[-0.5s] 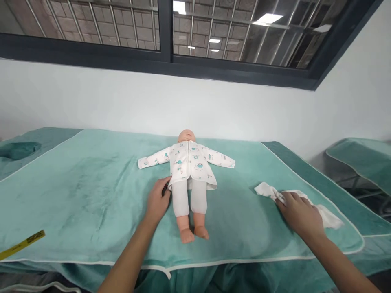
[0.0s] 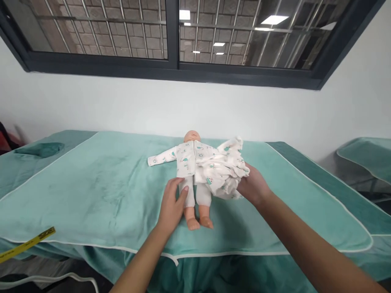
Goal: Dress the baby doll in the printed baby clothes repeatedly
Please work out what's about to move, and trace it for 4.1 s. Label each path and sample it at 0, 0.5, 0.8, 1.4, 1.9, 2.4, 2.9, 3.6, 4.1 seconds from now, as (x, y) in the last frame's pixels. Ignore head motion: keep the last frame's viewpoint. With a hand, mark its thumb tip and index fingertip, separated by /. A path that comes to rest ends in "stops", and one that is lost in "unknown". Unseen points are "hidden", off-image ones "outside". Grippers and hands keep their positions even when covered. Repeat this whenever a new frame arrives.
baby doll in printed shirt: (193, 169) (193, 172) (192, 166) (195, 160) stops
white printed baby pants: (223, 171) (215, 190) (212, 186) (216, 184) (228, 188) (228, 178) (235, 227) (221, 221) (209, 214)
left hand: (185, 188)/(185, 181) (189, 181)/(179, 168) (190, 174)/(179, 160) (182, 179)/(182, 173) (210, 182)/(206, 173) (224, 134)/(226, 122) (228, 189)/(222, 182) (203, 163)/(209, 161) (197, 177)/(202, 168)
right hand: (233, 158)/(221, 160) (214, 170)/(209, 167) (207, 164)/(203, 160) (229, 171)/(222, 169) (245, 173)/(233, 169) (233, 151)/(229, 120) (225, 134)/(231, 141) (219, 212)/(210, 210) (215, 181)/(200, 181)

